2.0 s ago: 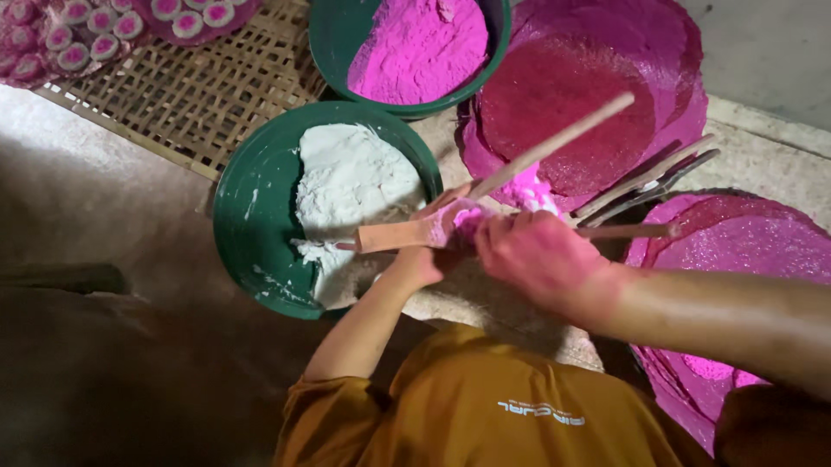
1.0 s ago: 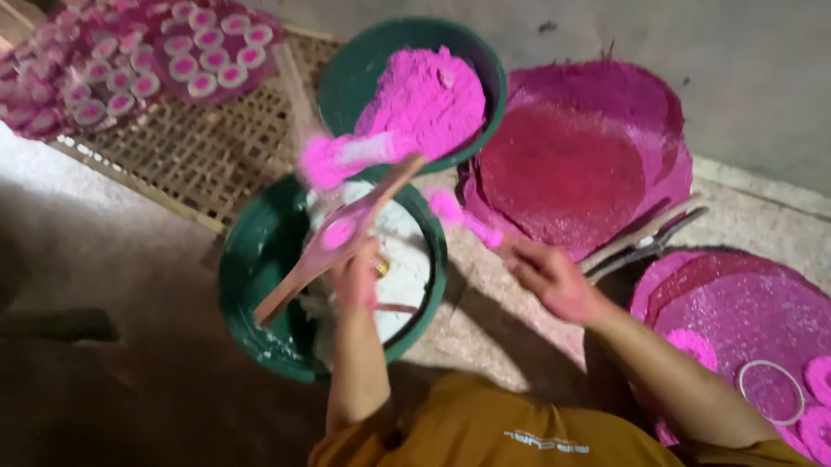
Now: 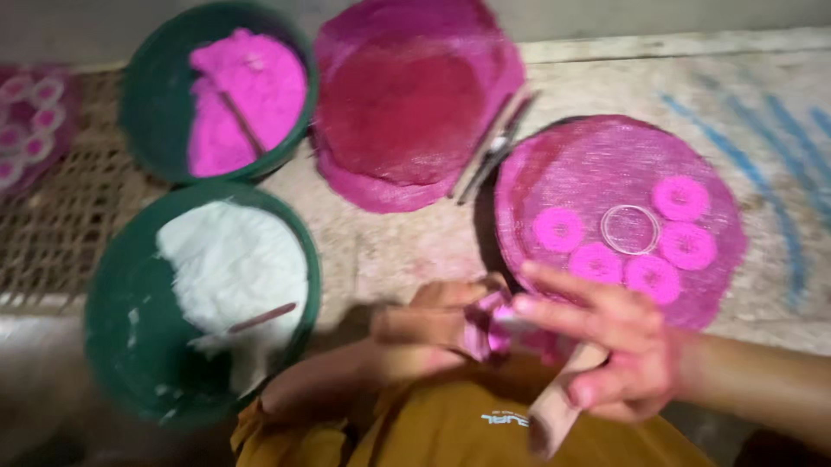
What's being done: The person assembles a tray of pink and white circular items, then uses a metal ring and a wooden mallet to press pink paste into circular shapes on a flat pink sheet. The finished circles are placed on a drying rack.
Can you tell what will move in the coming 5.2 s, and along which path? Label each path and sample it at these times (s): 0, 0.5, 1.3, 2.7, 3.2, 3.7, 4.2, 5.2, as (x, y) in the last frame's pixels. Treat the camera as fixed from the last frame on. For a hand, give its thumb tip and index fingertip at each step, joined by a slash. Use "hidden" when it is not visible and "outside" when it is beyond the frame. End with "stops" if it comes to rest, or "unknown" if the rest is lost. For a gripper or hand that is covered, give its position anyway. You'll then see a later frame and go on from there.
wooden press with brass barrel and pink paste: (506, 331) (703, 276) outside (668, 226) (644, 217) (611, 221) (622, 198) (811, 261)
thin white ring mold: (628, 230) (628, 230) (628, 230) (628, 230) (628, 230) (628, 230) (628, 230) (586, 239)
round pink mesh sheet with pink paste circles: (618, 223) (618, 223) (573, 232) (579, 229) stops
left hand: (490, 369)/(510, 342) (624, 264)/(637, 242) (482, 221)/(474, 190) (558, 182)/(571, 158) (524, 167)/(548, 154) (502, 171)/(523, 160) (518, 143)/(541, 139) (587, 272)/(579, 199)
right hand: (558, 386)/(557, 379) (769, 361)/(705, 297) outside/(809, 269) (750, 253)/(690, 282) (701, 235)/(678, 268) (663, 237)/(645, 278) (664, 230)/(658, 253) outside/(767, 302)

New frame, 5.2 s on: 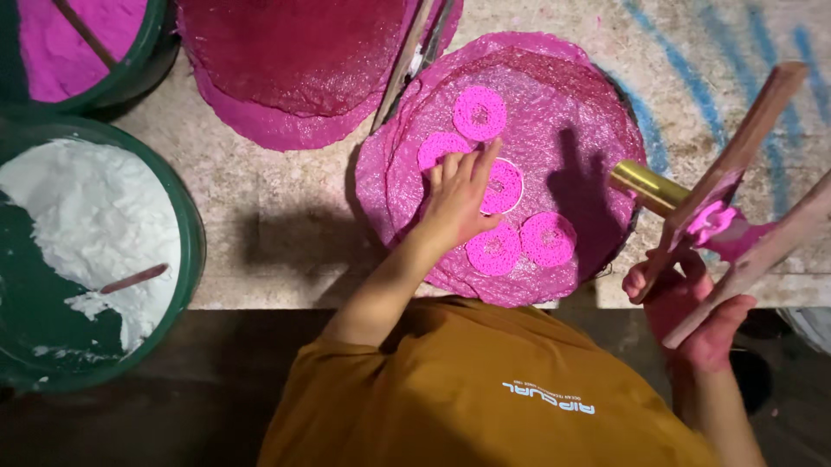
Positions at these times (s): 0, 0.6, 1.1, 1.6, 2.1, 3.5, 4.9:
wooden press with brass barrel and pink paste: (717, 223) (740, 219) (715, 213) (577, 146) (541, 126) (768, 171) (790, 246)
thin white ring mold: (497, 185) (538, 141) (527, 135) (512, 147) (512, 147) (531, 135) (524, 139)
left hand: (500, 220)/(495, 137) (540, 182)/(542, 93) (496, 156)/(508, 143) (455, 38)/(494, 42) (439, 50)/(454, 62) (544, 163)/(545, 111) (518, 176)/(519, 93)
right hand: (761, 306)/(667, 261) (778, 305)/(683, 264) (759, 291)/(674, 252) (628, 166)/(594, 212) (580, 145)/(588, 193) (817, 239)/(734, 211) (806, 316)/(731, 275)

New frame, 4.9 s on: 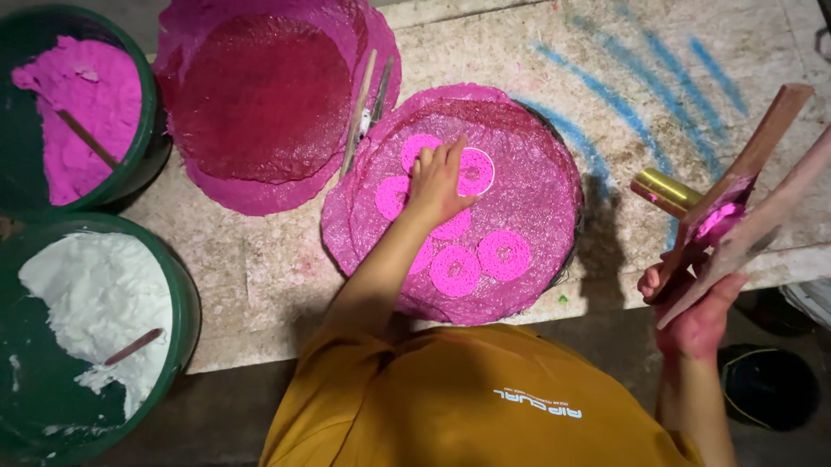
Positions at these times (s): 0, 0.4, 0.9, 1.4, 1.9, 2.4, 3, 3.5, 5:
wooden press with brass barrel and pink paste: (722, 221) (721, 225) (665, 209) (515, 165) (528, 166) (517, 173) (717, 188) (657, 164) (484, 190)
thin white ring mold: (470, 171) (492, 165) (511, 195) (504, 197) (504, 197) (504, 197) (509, 188) (339, 210) (164, 303)
wooden press with dark handle and white paste: (366, 114) (366, 114) (366, 114) (366, 114) (366, 114) (366, 114) (366, 114) (366, 114) (299, 138)
left hand: (476, 204)/(459, 135) (498, 199)/(480, 128) (524, 190)/(524, 126) (407, 113)/(432, 130) (432, 122)/(444, 139) (423, 122)/(439, 140) (518, 219)/(497, 148) (374, 237)/(296, 194) (247, 238)/(197, 194)
right hand: (753, 281)/(683, 257) (754, 284)/(679, 259) (689, 257)/(636, 261) (550, 177)/(563, 205) (550, 175)/(574, 189) (544, 187)/(556, 192) (755, 232)/(689, 236) (649, 211)/(681, 214) (267, 127)/(257, 100)

